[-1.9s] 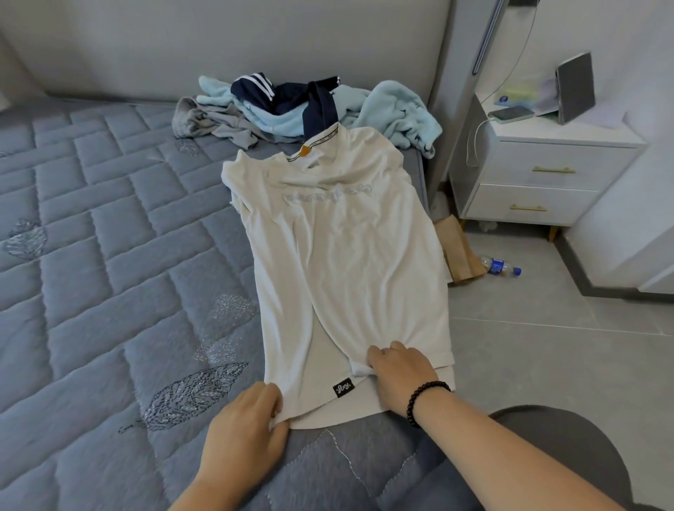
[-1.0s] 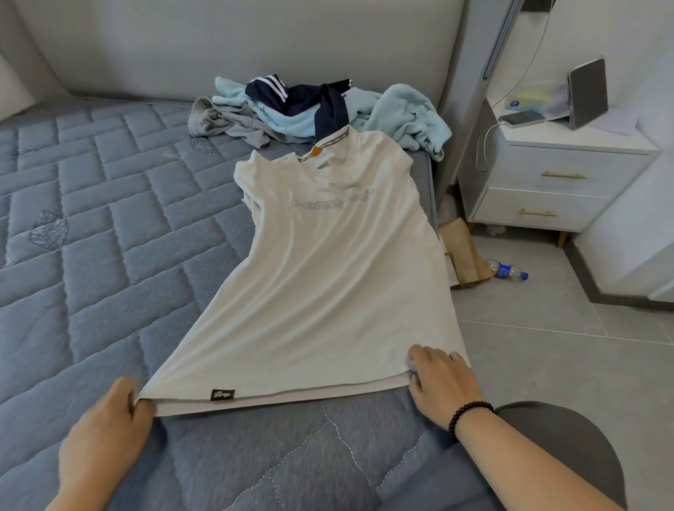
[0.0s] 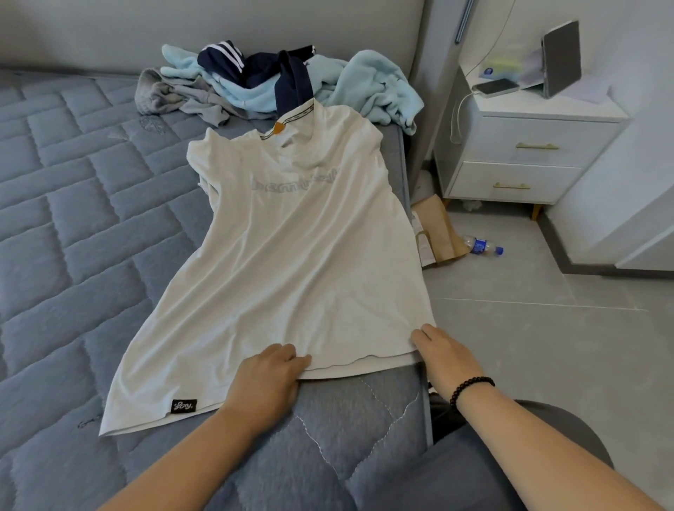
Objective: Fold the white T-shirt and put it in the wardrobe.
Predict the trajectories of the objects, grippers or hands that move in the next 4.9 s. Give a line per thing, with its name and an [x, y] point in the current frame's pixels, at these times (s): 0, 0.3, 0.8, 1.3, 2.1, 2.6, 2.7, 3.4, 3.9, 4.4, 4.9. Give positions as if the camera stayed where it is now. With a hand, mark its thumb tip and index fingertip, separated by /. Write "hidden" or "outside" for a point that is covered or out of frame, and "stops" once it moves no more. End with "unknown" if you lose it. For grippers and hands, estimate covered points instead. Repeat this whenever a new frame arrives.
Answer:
white T-shirt: [295, 261] [300, 267] [299, 288] [299, 286] [300, 263] [288, 208] [278, 192] [234, 182] [204, 173] [202, 187] [243, 188]
left hand: [282, 403]/[298, 382] [307, 394]/[303, 397] [330, 415]/[338, 403] [206, 310]/[189, 300] [186, 212]/[197, 228] [208, 166]/[191, 157] [206, 160]/[192, 156] [170, 169]/[172, 185] [130, 160]/[136, 165] [122, 195]/[122, 189] [138, 185]/[125, 198]
right hand: [439, 355]/[413, 341] [444, 368]/[426, 366] [465, 402]/[440, 404] [390, 354]/[365, 340] [254, 262]/[252, 236] [237, 204]/[238, 188] [238, 203]/[238, 188] [169, 153]/[190, 150] [142, 144]/[131, 135] [120, 168]/[111, 167] [187, 199]/[187, 188]

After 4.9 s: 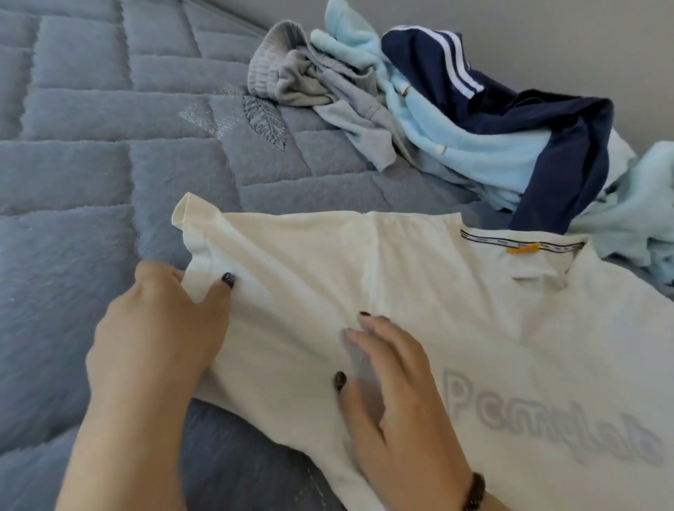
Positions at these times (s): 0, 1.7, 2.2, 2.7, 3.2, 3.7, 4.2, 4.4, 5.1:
white T-shirt: [463, 379] outside outside outside outside [479, 469] [529, 489] [479, 473] [481, 482]
left hand: [222, 270]/[178, 283] outside/[426, 431] outside/[417, 446] outside/[426, 423] outside/[622, 459] outside/[580, 450] outside/[579, 450] outside/[584, 450] outside/[590, 450]
right hand: [343, 380]/[339, 332] outside unknown

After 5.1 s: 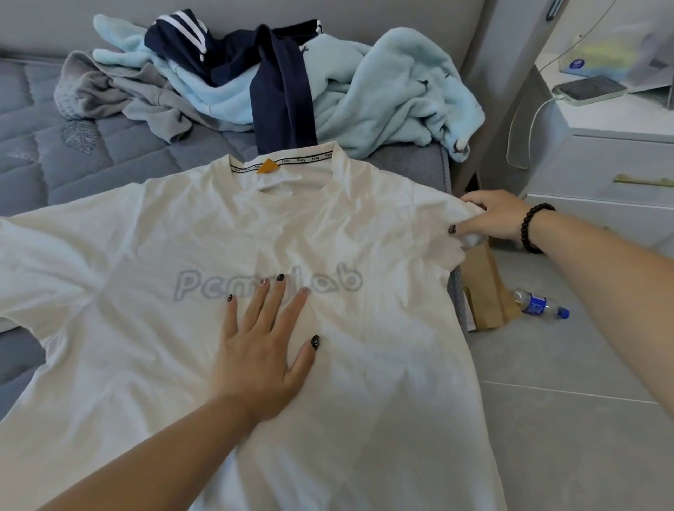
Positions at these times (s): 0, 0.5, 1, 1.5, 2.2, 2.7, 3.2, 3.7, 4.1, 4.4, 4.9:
left hand: [310, 337]/[299, 290] [311, 338]/[299, 288] [309, 338]/[299, 289] [312, 337]/[300, 290] [312, 338]/[300, 292] [312, 336]/[302, 288] [311, 339]/[301, 289] [311, 338]/[301, 290] [311, 337]/[299, 288] [311, 337]/[301, 288] [299, 323]/[288, 284]
right hand: [448, 234]/[446, 214] [518, 205]/[507, 207] [578, 209]/[561, 212] [507, 274]/[510, 261] [466, 289]/[467, 289] [449, 281]/[441, 284] [393, 275]/[369, 251] [383, 301]/[358, 290] [381, 262]/[396, 273] [382, 327]/[388, 325] [324, 281]/[313, 261]

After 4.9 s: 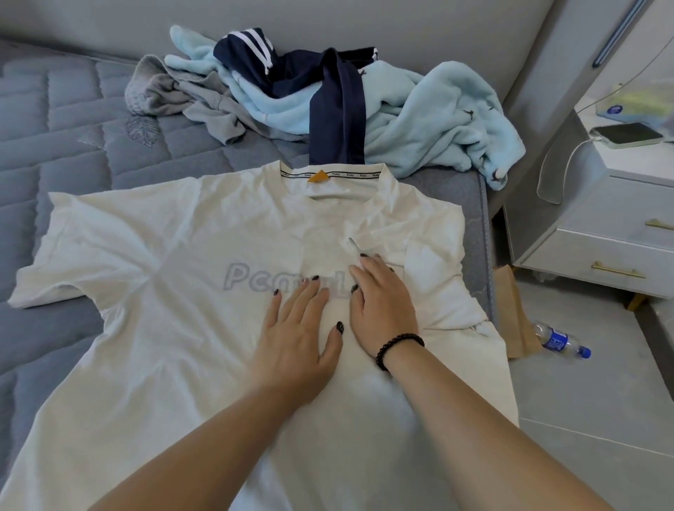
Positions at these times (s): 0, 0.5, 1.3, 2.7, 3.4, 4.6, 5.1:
white T-shirt: [300, 342] [287, 337] [240, 279] [272, 286] [308, 285] [320, 313] [299, 357]
left hand: [338, 325]/[327, 288] [222, 271]/[199, 239] [205, 274]/[197, 248] [217, 289]/[232, 262] [235, 254]/[256, 236] [253, 181]/[248, 184] [229, 240]/[226, 255]
right hand: [361, 288]/[351, 268] [359, 294]/[351, 272] [197, 223]/[201, 198] [330, 210]/[314, 196] [358, 223]/[353, 217] [381, 194]/[391, 189] [418, 255]/[431, 258]

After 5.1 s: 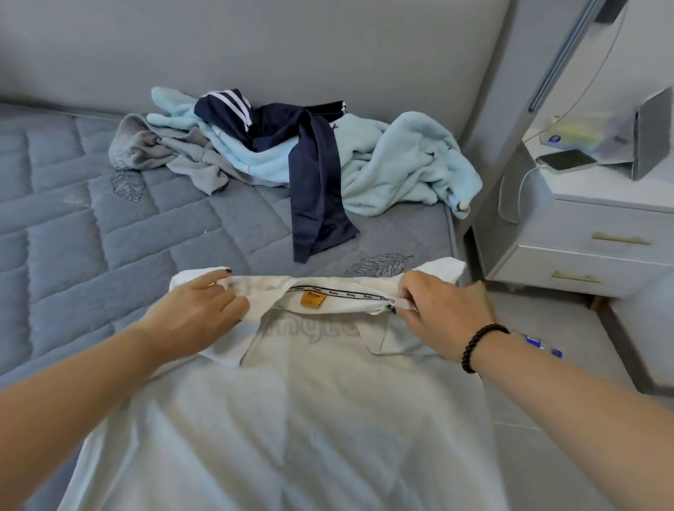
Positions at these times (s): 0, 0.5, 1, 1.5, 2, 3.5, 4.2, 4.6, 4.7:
white T-shirt: [300, 400] outside outside outside outside outside outside outside outside
left hand: [228, 296]/[225, 310] outside outside outside outside [445, 436]/[454, 448] outside outside outside
right hand: [399, 297]/[411, 300] [412, 505]/[399, 488] outside outside outside outside outside outside outside

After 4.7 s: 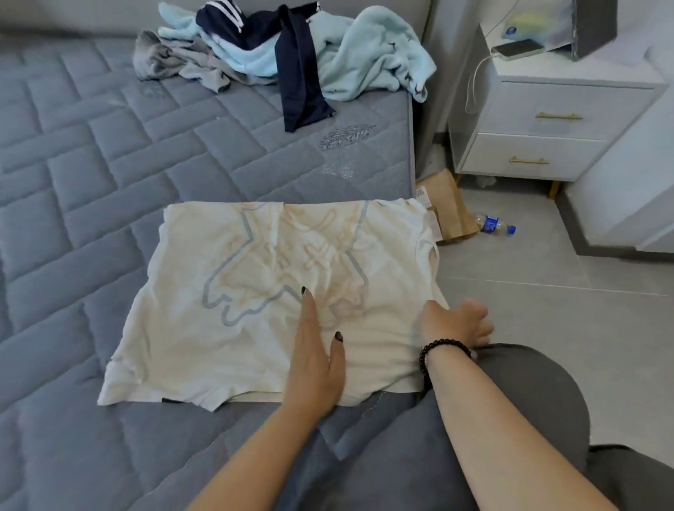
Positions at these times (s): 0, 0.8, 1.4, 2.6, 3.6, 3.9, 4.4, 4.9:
white T-shirt: [286, 303] [258, 293] [258, 293] [316, 283] [206, 297] [202, 294] [185, 303] [191, 309]
left hand: [338, 334]/[310, 291] [174, 305]/[139, 289] [342, 290]/[328, 252] [422, 245]/[402, 213] [145, 231]/[168, 229] [159, 241]/[146, 249] [130, 264]/[116, 280] [96, 338]/[92, 356]
right hand: [432, 311]/[460, 302] [278, 323]/[287, 283] [374, 304]/[404, 273] [434, 327]/[436, 331] [115, 337]/[133, 309] [93, 382]/[98, 348] [259, 334]/[287, 305] [271, 359]/[281, 347]

